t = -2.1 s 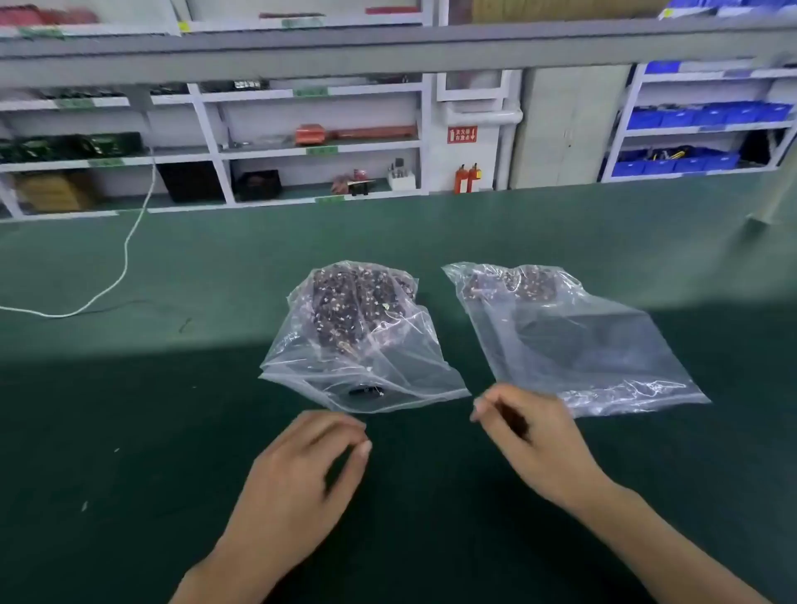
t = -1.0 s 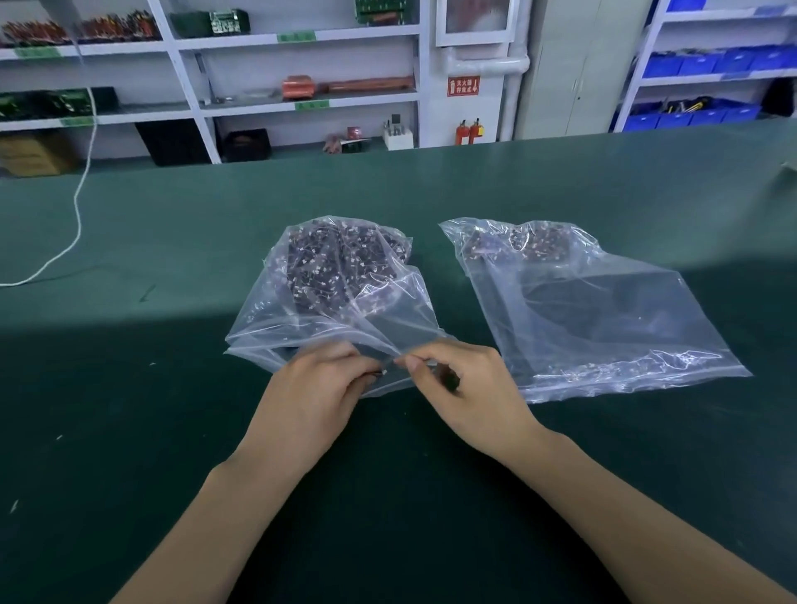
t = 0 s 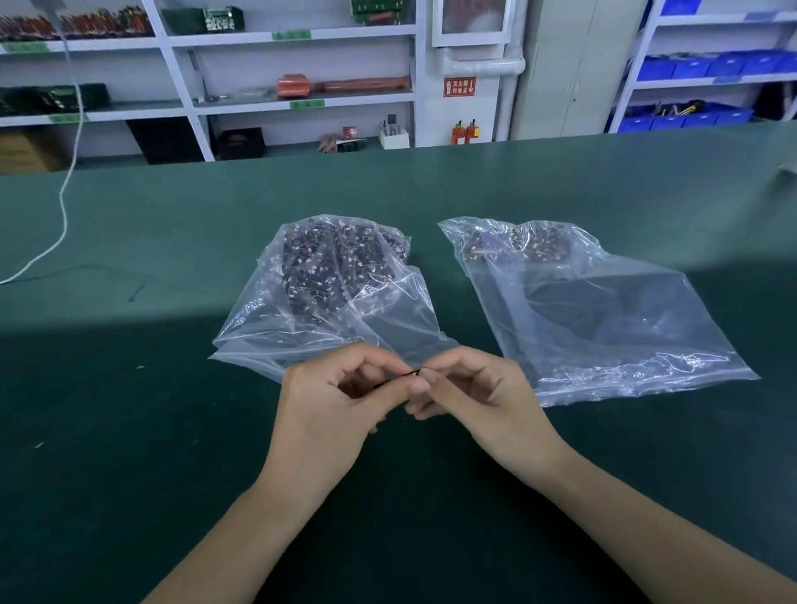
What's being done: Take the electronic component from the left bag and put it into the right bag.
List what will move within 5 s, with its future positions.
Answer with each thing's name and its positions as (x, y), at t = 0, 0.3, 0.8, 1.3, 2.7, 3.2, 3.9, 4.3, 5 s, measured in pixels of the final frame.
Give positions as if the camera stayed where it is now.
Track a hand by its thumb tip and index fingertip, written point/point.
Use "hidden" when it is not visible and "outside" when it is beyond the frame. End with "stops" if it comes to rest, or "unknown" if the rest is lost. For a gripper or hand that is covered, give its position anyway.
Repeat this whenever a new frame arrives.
clear zip bag with few components: (585, 313) (585, 313) (585, 313) (585, 313) (584, 305) (575, 314) stops
small black wired component: (415, 372) (420, 358) (415, 360) (417, 367) (529, 403) (522, 407) hidden hidden hidden
left hand: (421, 380)/(406, 373) (405, 355)/(418, 344) (399, 359)/(409, 365) (401, 366)/(410, 372) (506, 397)/(510, 397) (501, 400)/(502, 403) (503, 361)/(502, 366) (521, 384)/(506, 392) (332, 349)/(326, 345)
right hand: (427, 375)/(413, 376) (440, 362)/(437, 375) (432, 359)/(418, 365) (430, 363)/(422, 372) (535, 384)/(538, 372) (503, 341)/(507, 353) (512, 314)/(517, 324) (503, 334)/(521, 349) (400, 402)/(371, 394)

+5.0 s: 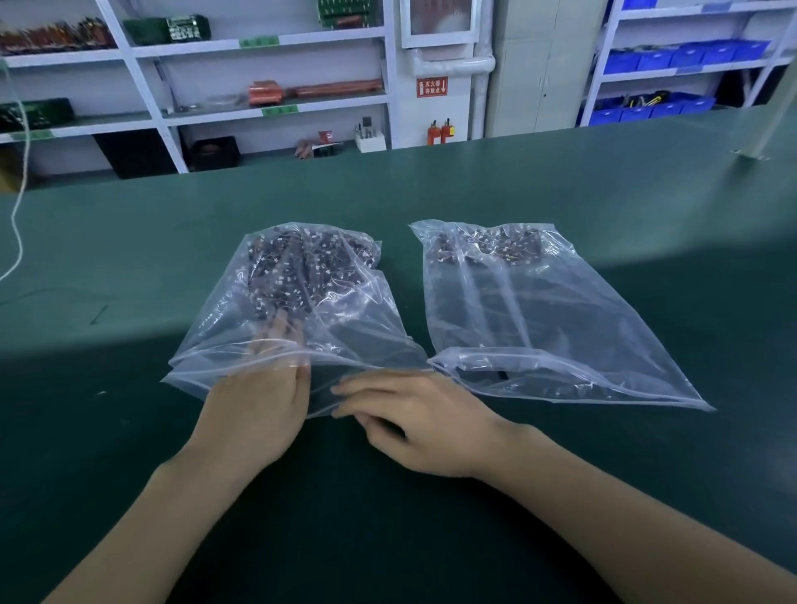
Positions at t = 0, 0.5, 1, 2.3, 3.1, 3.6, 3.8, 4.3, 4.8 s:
small black wired component: hidden (297, 356) hidden (370, 371) (368, 372) (367, 369) (399, 374) hidden hidden
left hand: (299, 360)/(295, 356) (297, 353)/(301, 346) (267, 398)/(318, 352) (360, 380)/(367, 376) (353, 377)/(360, 375) (352, 380)/(358, 370) (379, 382)/(392, 372) (472, 376)/(476, 376) (494, 389)/(483, 393)
right hand: (368, 410)/(339, 404) (371, 375)/(356, 356) (378, 365)/(367, 353) (388, 372)/(384, 359) (384, 374)/(369, 375) (395, 352)/(386, 336) (473, 285)/(445, 296) (527, 259)/(472, 294) (468, 300)/(462, 339)

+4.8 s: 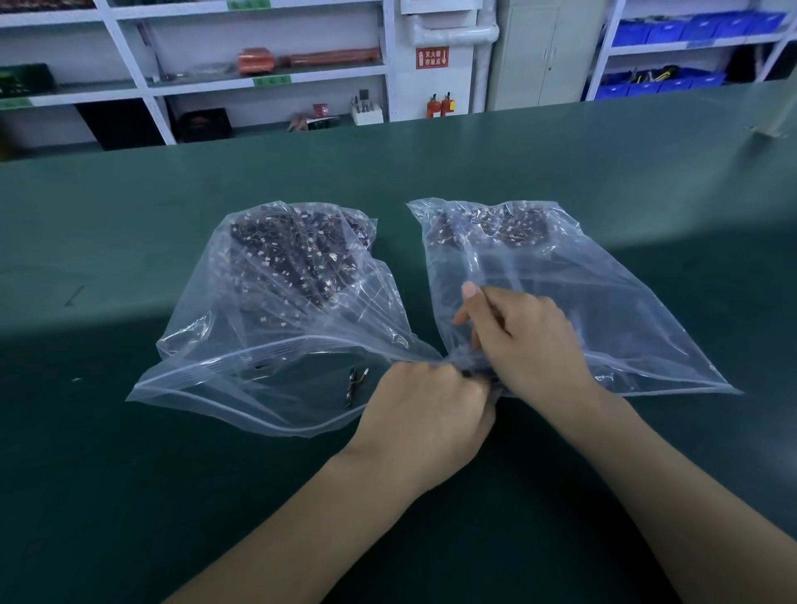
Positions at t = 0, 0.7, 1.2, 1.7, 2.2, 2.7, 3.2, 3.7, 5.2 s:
clear zip bag with few components: (545, 299) (541, 305) (546, 306) (533, 309) (533, 309) (533, 309) (533, 309) (533, 309) (544, 300)
small black wired component: (356, 384) (356, 384) (352, 382) (348, 380) (371, 366) (367, 369) (365, 367) (365, 372) (503, 382)
left hand: (497, 380)/(484, 384) (447, 370)/(462, 374) (432, 389)/(387, 425) (355, 390)/(341, 377) (345, 391)/(342, 403) (351, 382)/(347, 364) (352, 383)/(351, 379) (347, 389)/(350, 381) (480, 379)/(485, 382)
right hand: (470, 284)/(463, 326) (474, 273)/(456, 317) (462, 285)/(461, 320) (389, 364)/(398, 384) (399, 342)/(388, 381) (382, 363)/(371, 374) (381, 371)/(373, 366) (379, 373)/(371, 374) (478, 327)/(466, 339)

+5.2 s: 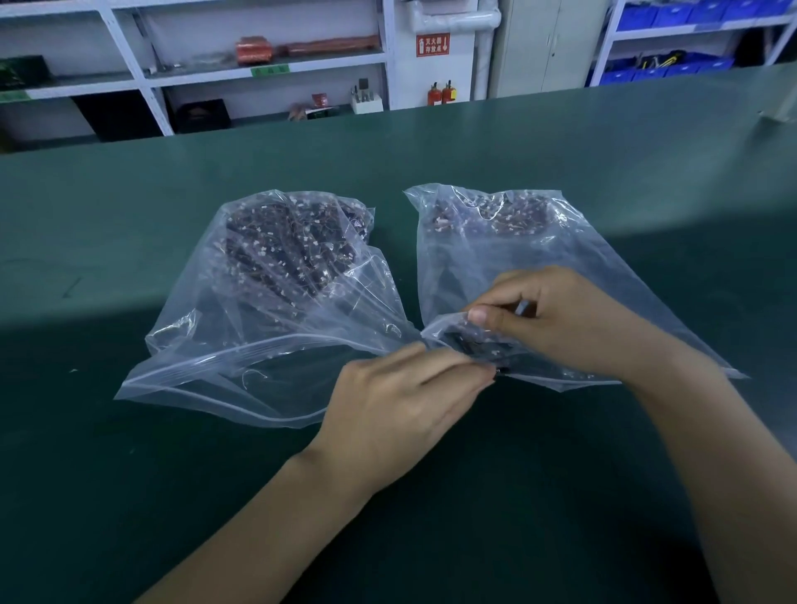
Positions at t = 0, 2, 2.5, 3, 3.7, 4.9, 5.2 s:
clear zip bag with few components: (542, 286) (533, 300) stops
small black wired component: hidden hidden hidden hidden (376, 321) (367, 360) (365, 362)
right hand: (474, 315)/(463, 327) (380, 370)/(379, 377) (384, 367)/(383, 372) (388, 357)/(389, 363) (403, 314)/(379, 344) (382, 356)/(381, 367) (383, 356)/(380, 369)

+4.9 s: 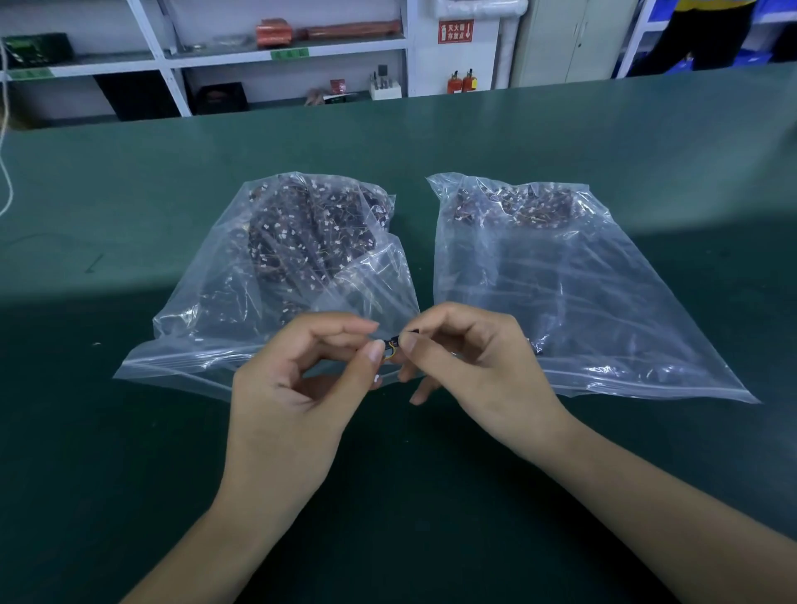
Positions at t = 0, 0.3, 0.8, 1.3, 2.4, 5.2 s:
small black wired component: (391, 345) (390, 346) (388, 337) (422, 356) (510, 324) hidden
left hand: (374, 351)/(369, 333) (374, 351)/(369, 334) (371, 348)/(369, 323) (392, 367)/(404, 351) (455, 353)/(488, 340) (309, 348)/(309, 353)
right hand: (406, 341)/(404, 353) (407, 342)/(403, 355) (405, 344)/(399, 342) (470, 385)/(467, 347) (490, 277)/(489, 295) (411, 364)/(406, 368)

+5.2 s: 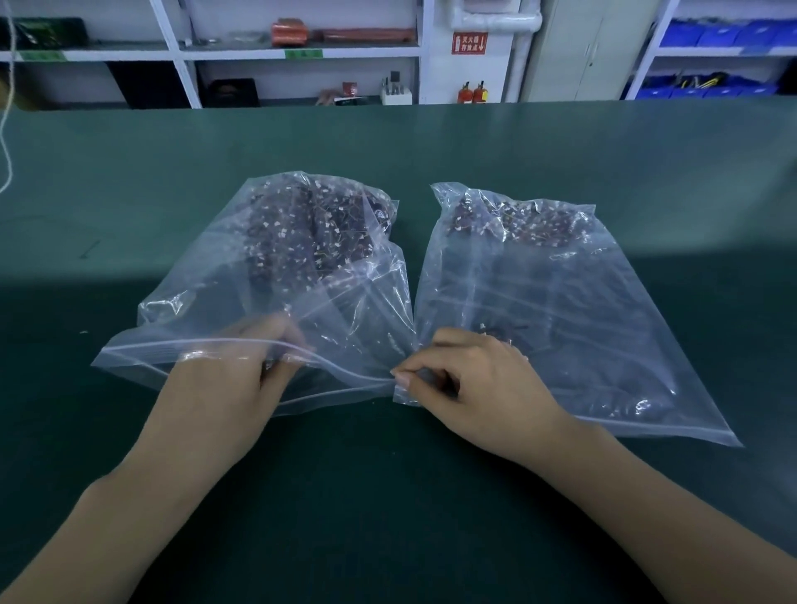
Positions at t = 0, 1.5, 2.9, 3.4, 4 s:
small black wired component: hidden (391, 350) (392, 350) (396, 373) hidden
left hand: (299, 351)/(299, 356) (368, 362)/(373, 347) (368, 360)/(369, 356) (378, 371)/(384, 364) (441, 376)/(467, 380)
right hand: (402, 373)/(398, 377) (415, 343)/(406, 346) (409, 357)/(407, 352) (448, 385)/(455, 379) (457, 343)/(457, 355)

